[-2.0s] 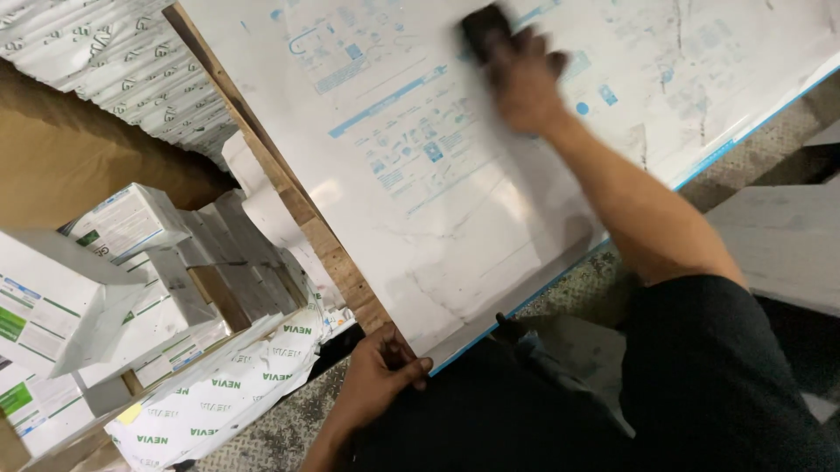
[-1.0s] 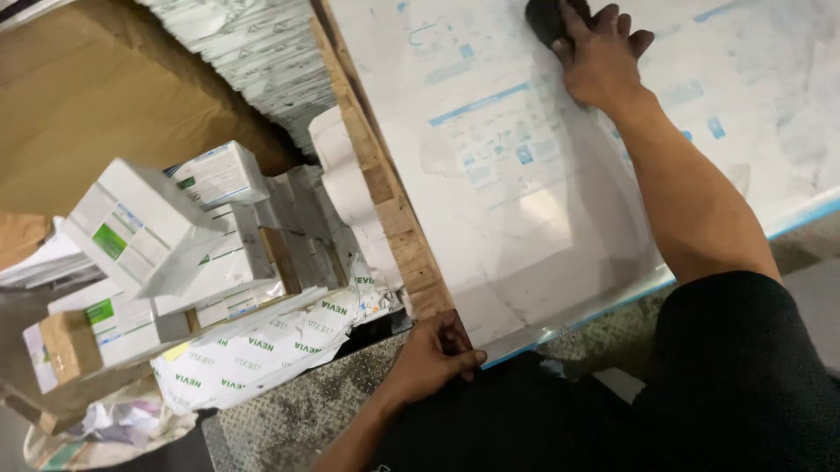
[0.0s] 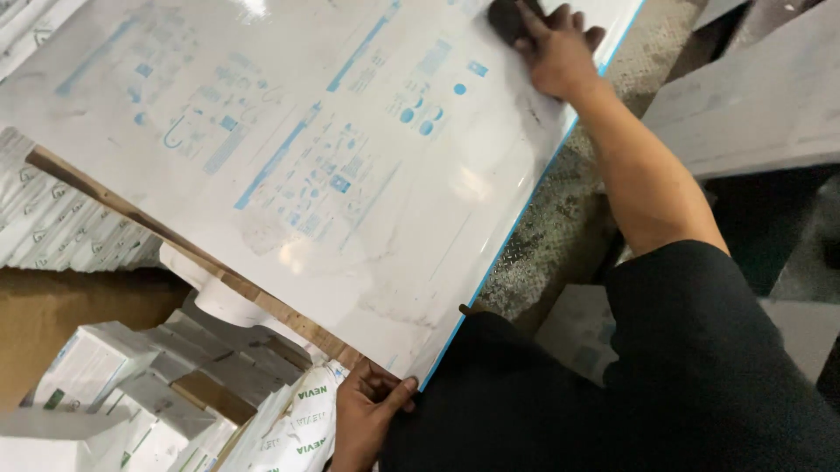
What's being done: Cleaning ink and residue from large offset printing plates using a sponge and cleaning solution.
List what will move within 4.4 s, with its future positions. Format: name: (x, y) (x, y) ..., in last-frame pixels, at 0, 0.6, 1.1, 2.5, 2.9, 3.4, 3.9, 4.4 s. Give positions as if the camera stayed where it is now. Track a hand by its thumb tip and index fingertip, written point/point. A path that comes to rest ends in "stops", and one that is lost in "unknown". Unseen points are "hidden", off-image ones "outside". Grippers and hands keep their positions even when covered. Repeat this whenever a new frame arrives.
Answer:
black sponge: (514, 18) (524, 30) (530, 15) hidden outside (409, 42) (481, 248) (566, 21)
large offset printing plate with blue print: (341, 144) (396, 121) (418, 94) (484, 127) (496, 117) (495, 103) (490, 57) (497, 68)
left hand: (411, 380)/(395, 383) (438, 457)/(431, 463) (432, 453)/(400, 456) (555, 109)/(553, 118) (550, 114)/(550, 122) (576, 135)/(561, 143) (576, 132)/(566, 138) (576, 124)/(556, 136)
right hand: (513, 50)/(508, 11) (545, 54)/(518, 20) (554, 40)/(523, 13) unknown

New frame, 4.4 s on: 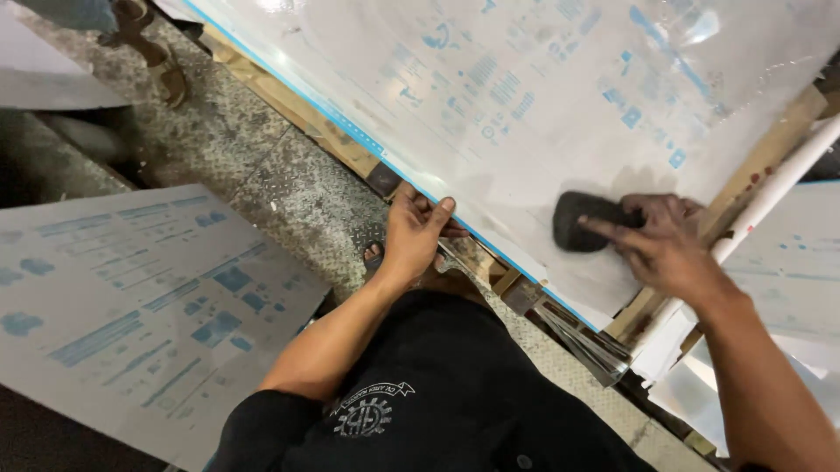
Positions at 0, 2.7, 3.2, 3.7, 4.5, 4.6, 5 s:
black sponge: (587, 222) hidden hidden hidden (571, 145) (577, 194) (568, 147)
large offset printing plate with blue print: (525, 92) outside outside outside (462, 38) (456, 44) (432, 68)
left hand: (449, 201)/(441, 184) (486, 173)/(464, 160) (485, 176)/(462, 166) (437, 184)/(418, 174) (441, 180)/(425, 160) (439, 175)/(421, 157) (436, 170)/(418, 149)

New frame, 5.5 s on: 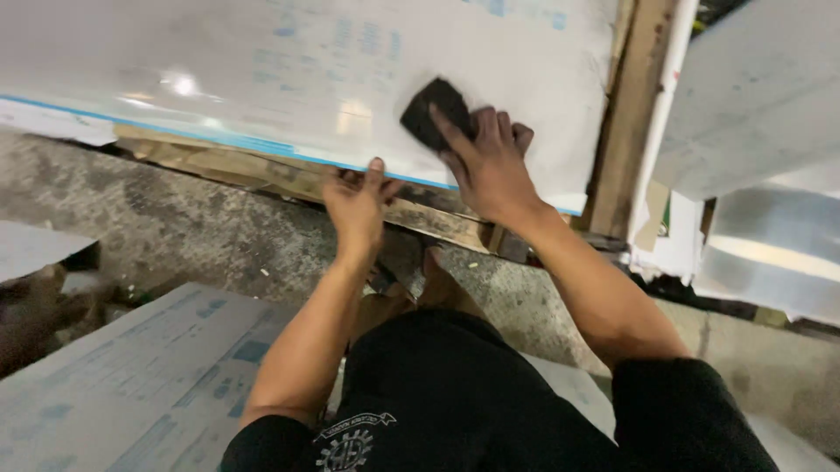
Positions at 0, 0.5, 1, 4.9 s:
black sponge: (437, 115) (470, 67) (480, 59) hidden
large offset printing plate with blue print: (308, 66) (356, 18) outside outside
left hand: (375, 160)/(358, 150) (391, 182)/(368, 165) (197, 138)/(220, 121) (112, 86)/(105, 87)
right hand: (467, 143)/(460, 96) (499, 92)/(485, 43) (517, 84)/(490, 39) unknown

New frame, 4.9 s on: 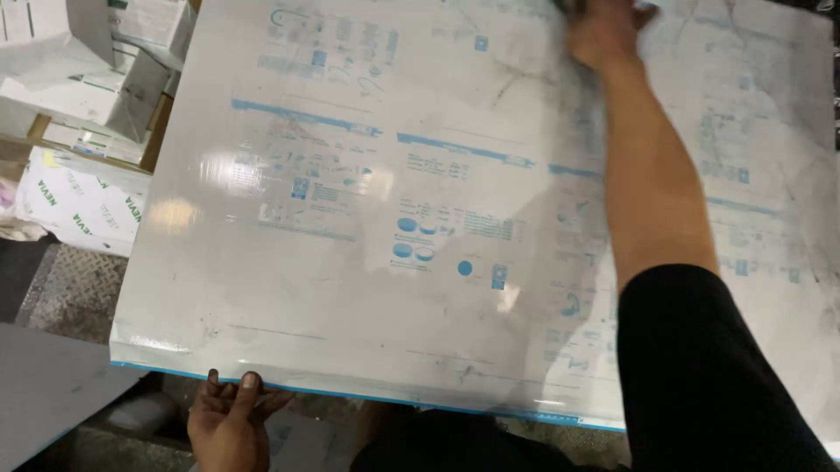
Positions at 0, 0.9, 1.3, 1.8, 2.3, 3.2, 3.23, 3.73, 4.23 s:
black sponge: hidden (595, 38) (462, 30) (652, 109) (358, 86) (509, 187) (460, 202) (800, 326) (326, 305)
large offset printing plate with blue print: (499, 197) (486, 187) (493, 184) (492, 188) (501, 209) (479, 205) (482, 205) (532, 187) (464, 220)
left hand: (248, 373)/(236, 365) (241, 370)/(222, 354) (245, 363)/(229, 350) (244, 363)/(223, 347) (251, 381)/(224, 363) (259, 365)/(232, 344) (269, 356)/(244, 336) (298, 329)/(275, 322) (305, 361)/(273, 350)

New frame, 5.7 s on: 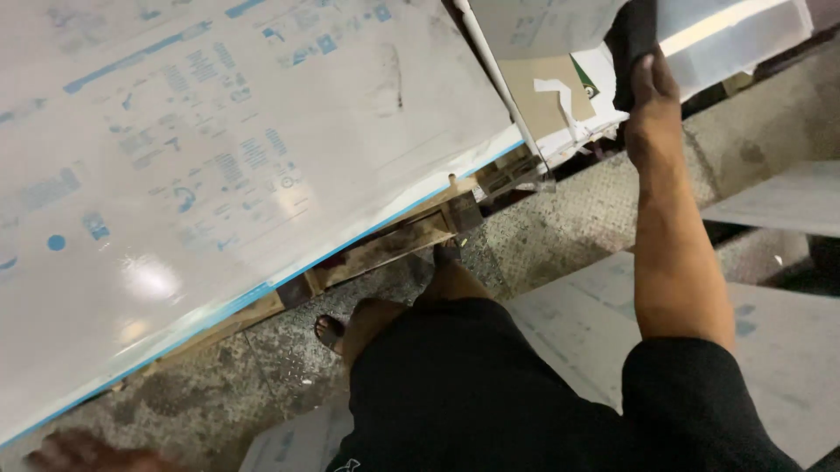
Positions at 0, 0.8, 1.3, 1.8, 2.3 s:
black sponge: (633, 50) (573, 10) (401, 96) (402, 150) outside
large offset printing plate with blue print: (197, 157) (190, 194) (270, 185) (280, 165) (219, 153)
left hand: (27, 454)/(54, 441) (331, 204)/(338, 208) (355, 216)/(361, 226) (353, 207)/(351, 210) (375, 184)/(368, 191)
right hand: (648, 57)/(640, 35) (596, 13)/(571, 3) (433, 132)/(405, 88) (441, 154)/(398, 121) outside/(341, 0)

